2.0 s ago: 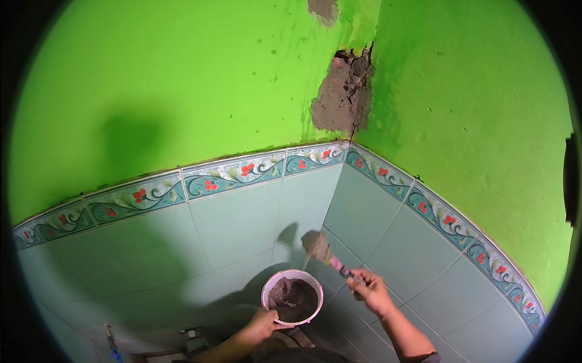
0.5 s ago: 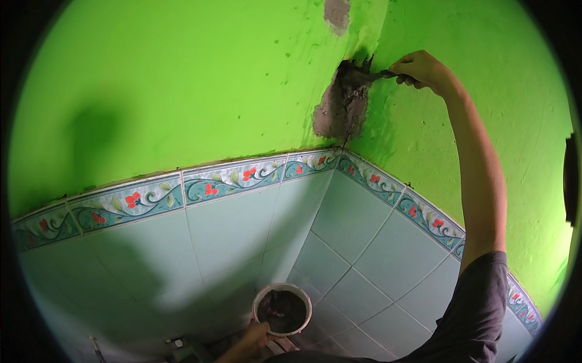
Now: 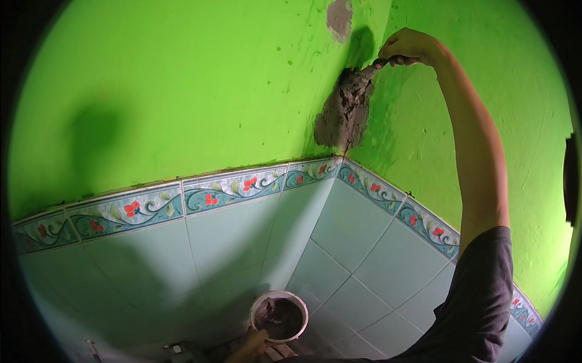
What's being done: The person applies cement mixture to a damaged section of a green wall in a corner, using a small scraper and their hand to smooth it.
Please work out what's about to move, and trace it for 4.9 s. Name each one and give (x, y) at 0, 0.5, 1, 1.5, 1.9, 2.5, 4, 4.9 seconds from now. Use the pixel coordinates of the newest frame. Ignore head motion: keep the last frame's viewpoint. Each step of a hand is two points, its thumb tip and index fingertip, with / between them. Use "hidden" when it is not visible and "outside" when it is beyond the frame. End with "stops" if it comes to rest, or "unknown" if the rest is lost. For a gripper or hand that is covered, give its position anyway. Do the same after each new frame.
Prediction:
small metal scraper with dark handle: (375, 67) (374, 57) (378, 55) (386, 57) (378, 75) (389, 69) (378, 66) (377, 72)
right hand: (383, 54)/(386, 58) (377, 44)/(378, 47) (389, 41)/(386, 42) (403, 43)/(405, 46) (394, 62)/(395, 64) (407, 60)/(409, 64) (396, 60)/(397, 60) (398, 70)/(398, 69)

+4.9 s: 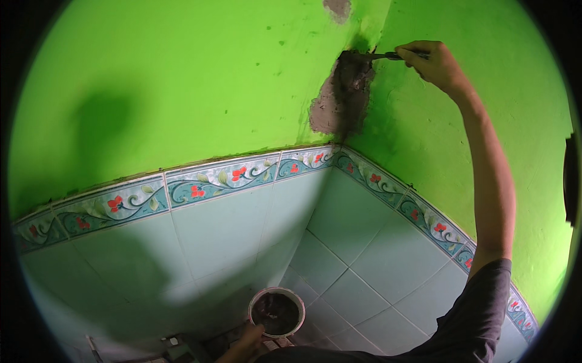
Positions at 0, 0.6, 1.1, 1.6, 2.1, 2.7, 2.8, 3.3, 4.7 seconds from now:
small metal scraper with dark handle: (379, 56) (380, 77) (378, 65) (384, 42) (407, 57) (287, 309) (284, 311) (273, 309) (360, 178)
left hand: (266, 329)/(264, 315) (263, 329)/(263, 316) (262, 328)/(261, 317) (265, 328)/(264, 316) (260, 323)/(259, 312) (266, 324)/(260, 308) (263, 328)/(257, 311) (260, 329)/(254, 312) (253, 323)/(255, 311)
right hand: (401, 55)/(401, 54) (403, 68)/(405, 69) (394, 49)/(397, 52) (402, 26)/(404, 26) (435, 45)/(435, 47) (303, 314)/(302, 312) (297, 317)/(298, 314) (278, 319)/(280, 315) (375, 211)/(373, 201)

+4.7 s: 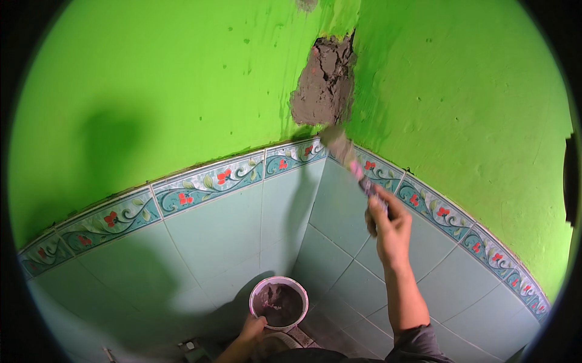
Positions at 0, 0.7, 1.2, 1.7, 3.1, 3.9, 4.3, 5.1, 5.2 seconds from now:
small metal scraper with dark handle: (355, 167) (350, 64) (348, 65) (347, 62) (359, 56) (352, 58) (345, 57) (344, 56) (346, 51)
right hand: (372, 200)/(371, 189) (350, 100)/(362, 77) (331, 99)/(346, 78) (338, 96)/(349, 76) (349, 89)/(362, 71) (344, 87)/(354, 72) (333, 81)/(344, 69) (333, 79)/(345, 68) (331, 72)/(344, 62)

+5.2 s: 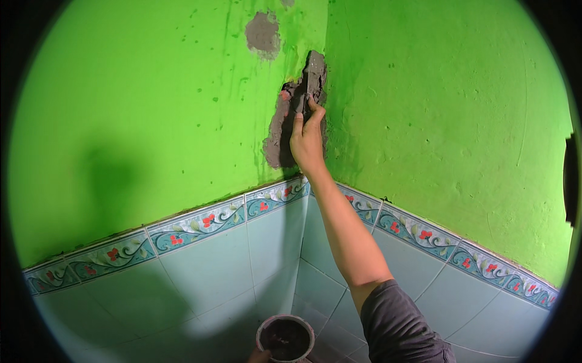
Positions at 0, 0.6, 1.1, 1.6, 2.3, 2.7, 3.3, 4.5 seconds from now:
small metal scraper with dark handle: (311, 91) (315, 106) (311, 126) (323, 105) (316, 122) (317, 131) (327, 152) (340, 100)
white bucket of cement mixture: (286, 338) (283, 339) (284, 338) (289, 339) (287, 339) (291, 340) (300, 341) (297, 340)
left hand: (269, 348)/(275, 344) (270, 349)/(274, 347) (272, 346)/(277, 344) (274, 353)/(275, 341) (273, 354)/(275, 343) (275, 355)/(278, 344) (282, 353)/(282, 343) (281, 354)/(282, 342)
right hand: (299, 113)/(311, 101) (311, 136)/(321, 120) (311, 154)/(319, 140) (321, 125)/(328, 113) (313, 151)/(319, 137) (319, 167)/(320, 145) (336, 185)/(333, 161) (353, 136)/(347, 110)

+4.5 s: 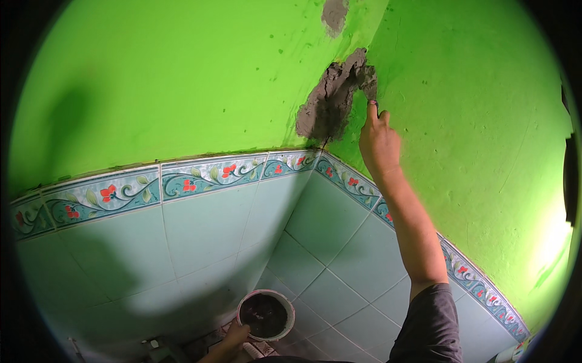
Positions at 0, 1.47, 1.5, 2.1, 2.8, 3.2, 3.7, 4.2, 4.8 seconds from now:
small metal scraper with dark handle: (371, 94) (322, 135) (323, 137) (321, 148) (322, 171) (311, 218) (239, 323) (198, 351) hidden
white bucket of cement mixture: (266, 315) (265, 316) (266, 316) (270, 316) (264, 312) (254, 309) (215, 325) (168, 362) outside
left hand: (249, 328)/(249, 315) (239, 331)/(241, 321) (239, 331)/(240, 320) (243, 330)/(243, 316) (237, 329)/(237, 319) (232, 330)/(228, 320) (216, 349)/(205, 338) outside outside
right hand: (372, 128)/(374, 105) (318, 161)/(325, 148) (318, 164)/(325, 150) (318, 173)/(326, 157) (325, 199)/(330, 185) (325, 245)/(322, 234) (249, 325)/(249, 321) (201, 349)/(198, 345) (185, 362)/(183, 360)

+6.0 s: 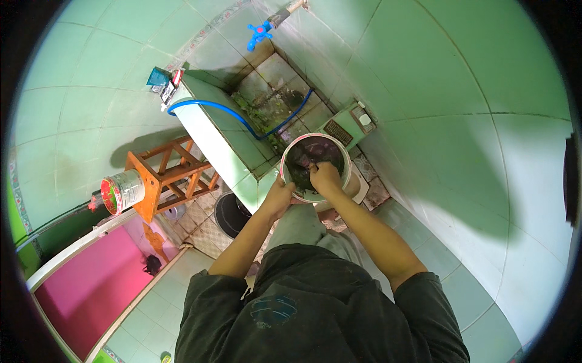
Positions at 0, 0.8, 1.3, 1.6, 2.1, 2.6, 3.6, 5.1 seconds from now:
small metal scraper with dark handle: (314, 169) (326, 173) (379, 197) (518, 299) hidden hidden hidden hidden
white bucket of cement mixture: (316, 168) (322, 186) (366, 233) stops
left hand: (297, 183)/(299, 171) (296, 179)/(296, 167) (252, 139)/(243, 129) (345, 131)/(345, 114) (421, 206)/(428, 205) (419, 214)/(425, 214) (405, 209)/(410, 209) (407, 215)/(411, 215)
right hand: (311, 165)/(316, 172) (338, 181)/(336, 190) (397, 222)/(388, 205) (493, 328)/(505, 309) unknown

